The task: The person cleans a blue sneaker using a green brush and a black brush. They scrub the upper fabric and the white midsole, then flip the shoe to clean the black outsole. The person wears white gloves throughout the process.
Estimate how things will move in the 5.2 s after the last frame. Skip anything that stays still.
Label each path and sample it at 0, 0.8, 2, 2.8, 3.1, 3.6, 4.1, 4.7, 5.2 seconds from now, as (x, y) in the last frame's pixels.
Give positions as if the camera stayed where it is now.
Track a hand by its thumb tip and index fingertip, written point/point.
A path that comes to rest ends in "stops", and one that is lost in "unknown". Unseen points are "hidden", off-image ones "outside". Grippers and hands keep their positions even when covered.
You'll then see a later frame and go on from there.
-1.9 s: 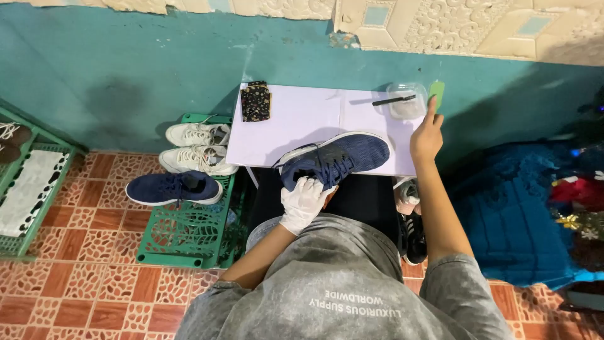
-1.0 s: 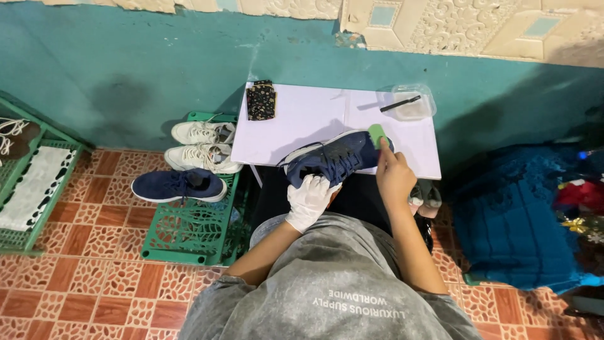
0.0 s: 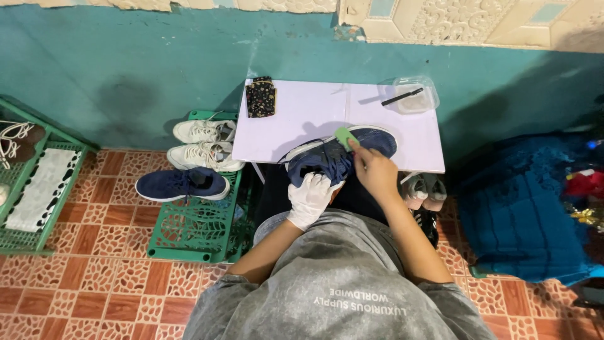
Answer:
green scrub brush: (348, 142) (369, 158) (378, 154) (379, 163) (382, 156) (374, 151) (370, 147) (410, 150) (398, 157)
right hand: (356, 157)/(352, 148) (375, 173)/(369, 160) (383, 167)/(383, 150) (383, 174)/(386, 163) (388, 167)/(395, 164) (380, 161)/(385, 159) (378, 155)/(382, 153) (414, 160)/(415, 162) (404, 166)/(410, 165)

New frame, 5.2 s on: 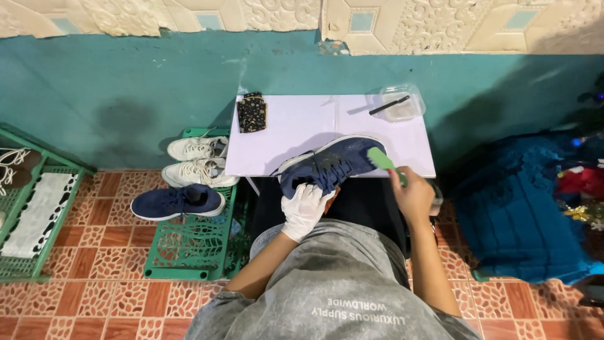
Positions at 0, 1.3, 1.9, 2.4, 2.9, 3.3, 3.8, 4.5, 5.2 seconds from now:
green scrub brush: (386, 164) (385, 163) (372, 167) (367, 169) (367, 160) (372, 150) (371, 161) (402, 159) (407, 162)
right hand: (392, 172)/(398, 171) (393, 176)/(399, 174) (383, 179)/(380, 175) (378, 175)/(378, 178) (380, 170)/(380, 168) (379, 167)/(376, 153) (378, 177)/(378, 162) (403, 172)/(409, 163) (407, 173)/(413, 171)

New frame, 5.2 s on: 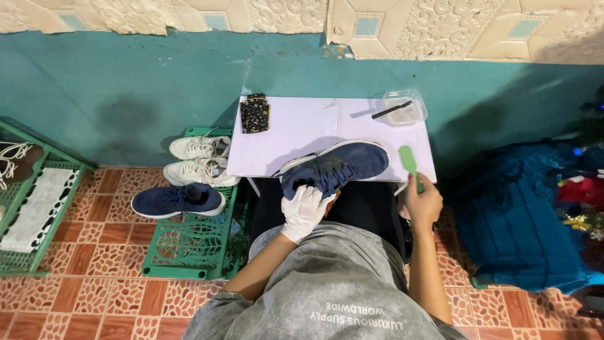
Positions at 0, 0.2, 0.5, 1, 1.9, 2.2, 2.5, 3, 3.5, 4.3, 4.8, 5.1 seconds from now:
navy blue sneaker: (333, 166) (334, 166) (335, 169) (336, 171) (333, 173) (334, 174) (330, 172) (335, 169) (334, 179) (325, 154) stops
green scrub brush: (411, 165) (400, 163) (398, 167) (398, 165) (360, 175) (358, 174) (358, 178) (320, 165) (326, 152) (325, 181) (316, 165) (314, 165)
left hand: (331, 195)/(321, 191) (333, 193)/(320, 193) (331, 198)/(320, 194) (335, 196)/(323, 195) (315, 187)/(321, 187) (329, 190)/(322, 188) (317, 191)/(327, 186) (317, 179)/(315, 173) (328, 178)/(318, 171) (299, 165)/(307, 160) (305, 182)/(315, 166) (304, 180)/(313, 165)
right hand: (410, 176)/(416, 175) (403, 179)/(401, 176) (406, 179)/(402, 181) (406, 178)/(401, 178) (367, 190)/(360, 189) (364, 190)/(357, 189) (359, 193)/(357, 193) (314, 187)/(330, 165) (333, 161)/(331, 155) (327, 192)/(331, 165) (329, 182)/(319, 157) (326, 181)/(316, 158)

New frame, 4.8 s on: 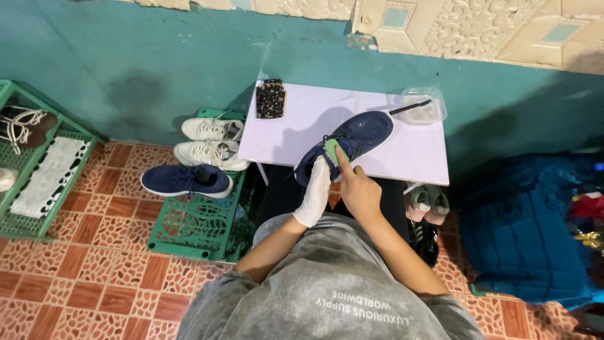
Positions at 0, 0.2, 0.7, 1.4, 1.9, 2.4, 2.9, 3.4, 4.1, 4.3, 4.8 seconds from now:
navy blue sneaker: (344, 145) (346, 147) (347, 150) (342, 145) (349, 145) (352, 154) (340, 160) (334, 157) stops
green scrub brush: (335, 155) (333, 154) (345, 177) (341, 182) (353, 162) (344, 179) (347, 172) (380, 178) (340, 175) (362, 157) (353, 154)
left hand: (320, 173)/(331, 158) (319, 171)/(329, 156) (329, 178)/(334, 165) (321, 170)/(330, 156) (323, 166)/(337, 155) (307, 155)/(322, 159) (332, 156)/(337, 163) (333, 153)/(324, 150) (332, 172)/(325, 162) (325, 172)/(321, 161) (329, 164)/(325, 158)
right hand: (346, 174)/(339, 147) (343, 172)/(336, 148) (355, 195)/(344, 174) (352, 197)/(341, 182) (357, 180)/(352, 162) (357, 190)/(348, 177) (345, 184)/(347, 182) (385, 188)/(366, 187) (352, 187)/(342, 174) (369, 174)/(363, 156) (358, 171)/(351, 156)

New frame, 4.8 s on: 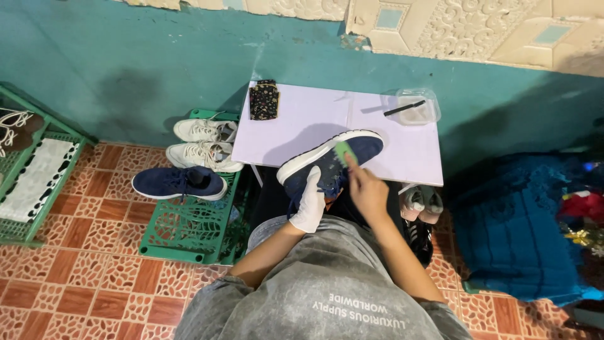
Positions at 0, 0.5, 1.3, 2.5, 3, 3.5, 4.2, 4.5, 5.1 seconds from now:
navy blue sneaker: (328, 161) (331, 170) (327, 169) (333, 166) (335, 133) (370, 141) (379, 139) (372, 141) (366, 165)
green scrub brush: (346, 157) (375, 143) (351, 157) (345, 169) (376, 167) (387, 154) (382, 160) (378, 174) (367, 193)
left hand: (322, 167)/(319, 161) (350, 170)/(330, 174) (353, 183)/(334, 175) (350, 179)/(337, 165) (359, 157)/(350, 144) (376, 143)/(373, 139) (368, 146)/(364, 136) (340, 149)/(358, 141) (355, 135)/(344, 137)
right hand: (352, 174)/(345, 159) (372, 166)/(371, 144) (362, 176)/(359, 153) (354, 186)/(352, 165) (374, 181)/(381, 161) (383, 164)/(397, 141) (379, 172)/(395, 150) (372, 182)/(387, 163) (367, 197)/(375, 182)

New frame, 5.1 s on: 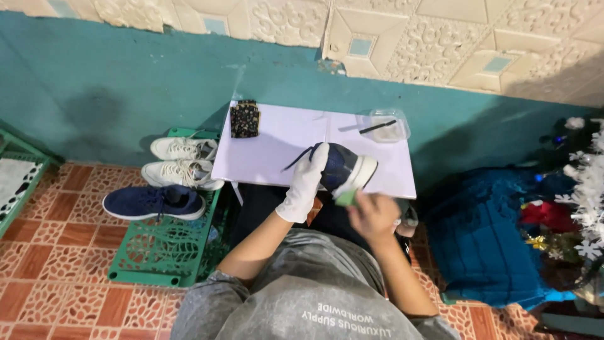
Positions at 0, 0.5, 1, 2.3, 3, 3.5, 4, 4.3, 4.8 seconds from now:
navy blue sneaker: (345, 171) (343, 178) (332, 186) (323, 192) (321, 189) (319, 191) (318, 187) stops
green scrub brush: (347, 198) (329, 211) (338, 186) (323, 186) (327, 179) (312, 182) (325, 184) (333, 181) (345, 185)
left hand: (335, 142)/(324, 146) (342, 159)/(342, 179) (323, 158)/(333, 169) (310, 170)/(316, 181) (295, 165)/(297, 167) (299, 179)/(295, 173) (294, 173)/(290, 168) stops
right hand: (348, 203)/(355, 187) (342, 215)/(349, 211) (343, 202)/(341, 192) (331, 199)/(325, 182) (334, 188)/(329, 172) (324, 193)/(317, 180) (335, 194)/(327, 176) (339, 198)/(334, 182) (349, 198)/(343, 181)

